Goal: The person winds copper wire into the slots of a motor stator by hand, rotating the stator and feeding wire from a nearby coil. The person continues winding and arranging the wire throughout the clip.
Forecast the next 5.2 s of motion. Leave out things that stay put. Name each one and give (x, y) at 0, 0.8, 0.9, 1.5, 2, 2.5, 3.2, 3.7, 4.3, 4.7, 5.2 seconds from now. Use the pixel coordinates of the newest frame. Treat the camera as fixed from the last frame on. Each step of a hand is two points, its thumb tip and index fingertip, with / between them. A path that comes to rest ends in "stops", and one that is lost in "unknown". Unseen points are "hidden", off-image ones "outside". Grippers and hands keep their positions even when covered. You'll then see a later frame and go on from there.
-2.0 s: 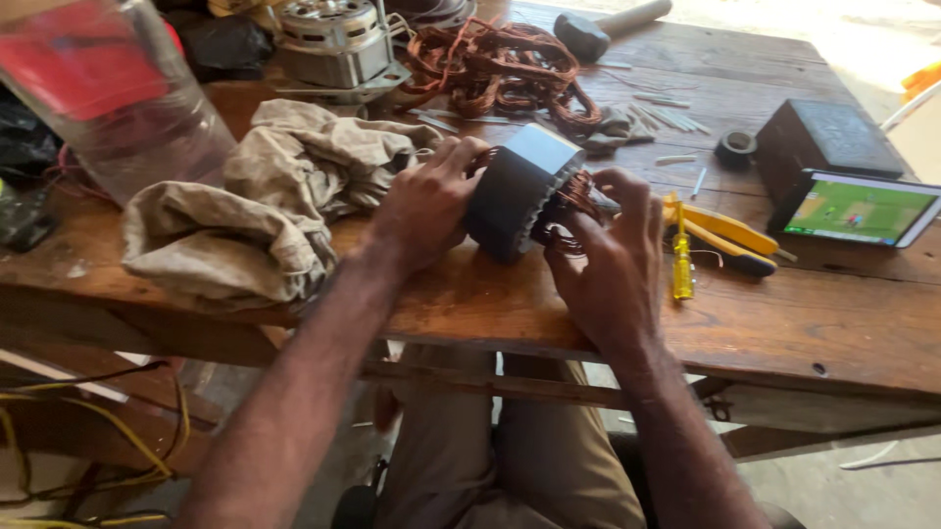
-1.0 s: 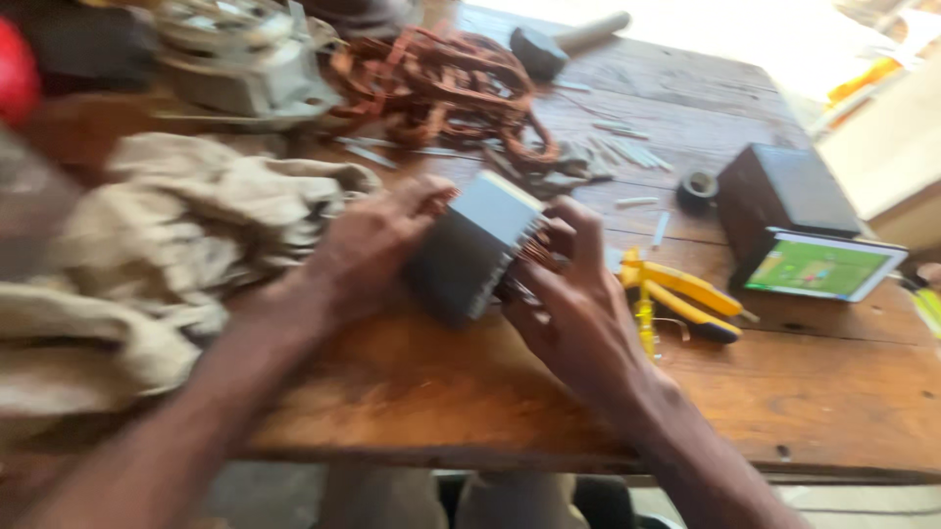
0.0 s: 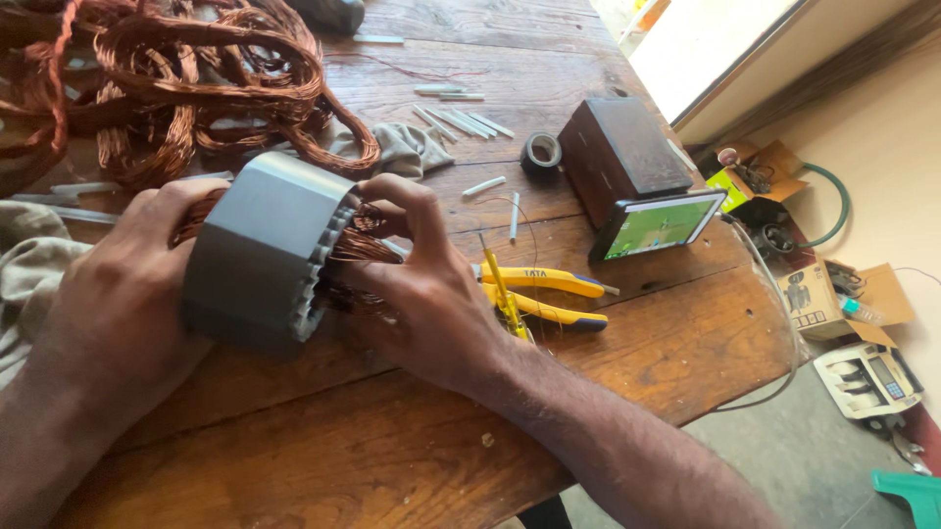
grey motor stator with copper windings: (273, 251) (271, 241) (271, 241) (266, 237) (268, 229) (265, 244) (281, 260) (257, 225) (264, 217) (270, 223) (254, 226)
left hand: (237, 283)/(226, 250) (228, 281)/(227, 236) (225, 285)/(225, 232) (229, 286)/(218, 238) (216, 261)/(215, 227) (195, 282)/(212, 243) (173, 319)/(203, 244) (178, 270)/(218, 217) (206, 257)/(210, 209) (222, 248)/(206, 207) (240, 272)/(221, 231)
right hand: (347, 312)/(333, 272) (352, 301)/(334, 259) (352, 298)/(336, 257) (351, 301)/(324, 254) (334, 296)/(324, 272) (352, 320)/(360, 296) (349, 335)/(381, 299) (340, 315)/(339, 268) (351, 290)/(339, 248) (348, 261)/(362, 244) (343, 272)/(344, 247)

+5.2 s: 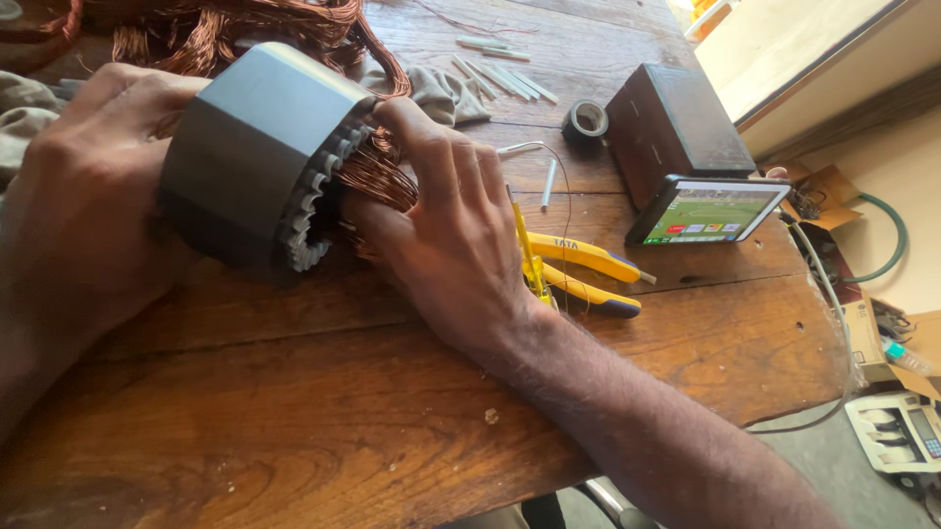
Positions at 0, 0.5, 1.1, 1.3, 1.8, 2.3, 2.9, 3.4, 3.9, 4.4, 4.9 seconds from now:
left hand: (251, 209)/(235, 161) (246, 195)/(227, 149) (249, 198)/(233, 148) (253, 201)/(230, 151) (243, 224)/(255, 196) (233, 237)/(247, 208) (228, 228)/(259, 195) (212, 205)/(228, 130) (204, 190)/(217, 125) (192, 173)/(208, 146) (199, 184)/(166, 134)
right hand: (357, 221)/(361, 194) (360, 214)/(391, 208) (372, 198)/(393, 200) (361, 204)/(391, 203) (340, 215)/(355, 148) (364, 199)/(358, 188) (329, 215)/(327, 167) (339, 235)/(337, 201) (329, 239)/(312, 207) (338, 231)/(320, 209) (353, 230)/(361, 180)

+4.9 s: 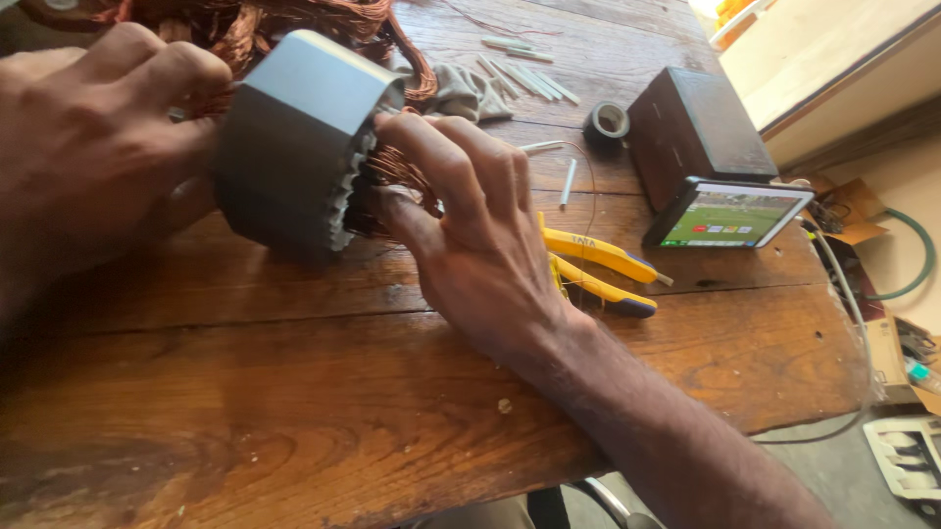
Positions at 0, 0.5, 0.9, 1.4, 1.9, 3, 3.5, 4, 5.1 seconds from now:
grey motor stator with copper windings: (306, 144) (315, 150) (296, 178) (308, 178) (317, 174) (326, 170) (322, 172) (303, 168) (302, 171)
left hand: (229, 172)/(200, 123) (234, 174)/(214, 128) (236, 214)/(217, 164) (257, 211)/(274, 173) (264, 177)/(254, 176) (251, 151)/(260, 118) (278, 176)/(277, 139) (298, 148)/(280, 70) (250, 180)/(242, 128)
right hand: (375, 220)/(385, 172) (400, 264)/(409, 226) (395, 291)/(396, 256) (393, 276)/(394, 245) (377, 248)/(382, 223) (411, 253)/(436, 229) (416, 233)/(396, 214) (371, 231)/(376, 194) (381, 231)/(381, 219)

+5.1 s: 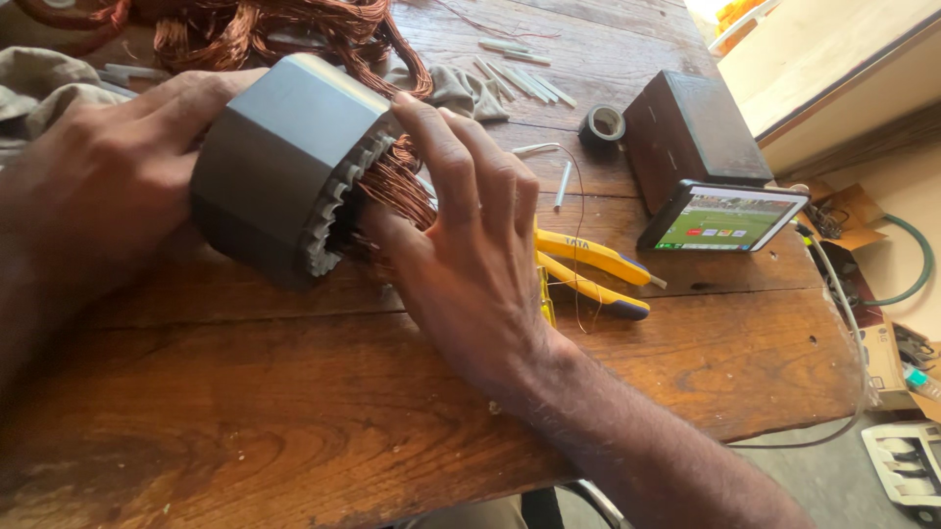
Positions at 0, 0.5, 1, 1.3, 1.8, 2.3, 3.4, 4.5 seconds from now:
left hand: (246, 179)/(238, 127) (273, 199)/(269, 138) (258, 217)/(256, 159) (251, 194)/(242, 142) (262, 237)/(255, 152) (257, 216)/(266, 151) (276, 207)/(261, 138) (242, 192)/(239, 173)
right hand: (375, 231)/(375, 219) (384, 231)/(356, 204) (372, 239)/(370, 216) (376, 241)/(377, 225) (384, 250)/(374, 212) (369, 226)/(363, 198) (359, 232)/(361, 201) (345, 300)/(374, 226)

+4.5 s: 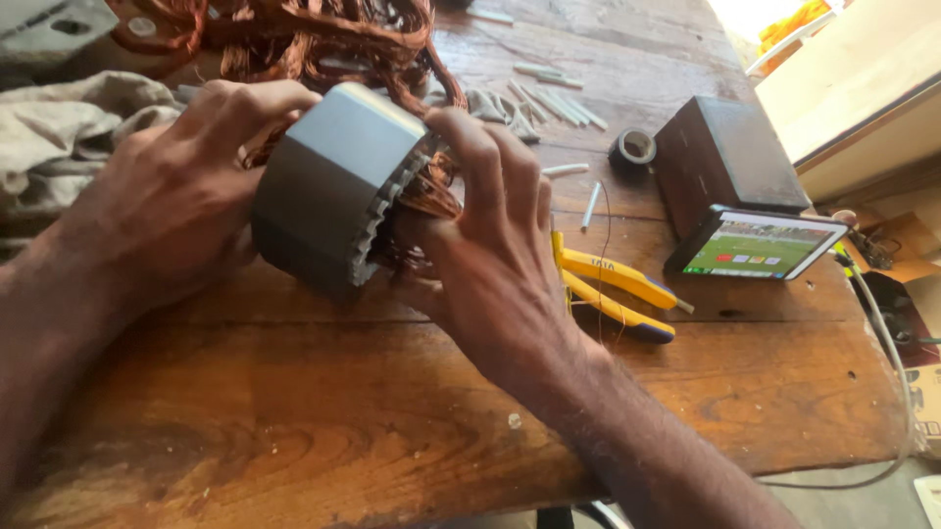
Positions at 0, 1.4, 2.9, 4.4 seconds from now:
grey motor stator with copper windings: (343, 188) (362, 186) stops
left hand: (286, 201)/(284, 184) (283, 198)/(279, 184) (304, 183)/(313, 197) (305, 191)/(296, 162)
right hand: (375, 308)/(406, 239) (400, 301)/(413, 248) (428, 275)/(416, 255) (415, 253)/(440, 207)

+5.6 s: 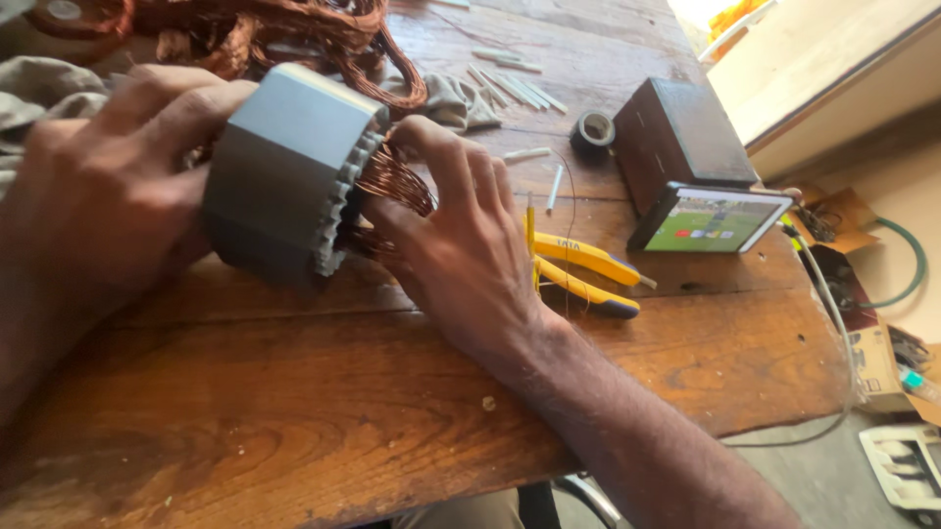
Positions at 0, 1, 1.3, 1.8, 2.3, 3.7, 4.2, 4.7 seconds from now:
left hand: (266, 188)/(243, 142) (264, 189)/(245, 136) (246, 156)/(232, 132) (217, 186)/(208, 153) (208, 175)/(205, 154) (224, 181)/(237, 146) (241, 205)/(241, 161) (284, 218)/(264, 170)
right hand: (374, 234)/(373, 197) (373, 231)/(349, 202) (372, 215)/(393, 150) (378, 230)/(378, 206) (395, 227)/(378, 206) (377, 225)/(368, 200) (360, 244)/(378, 213) (363, 251)/(359, 221)

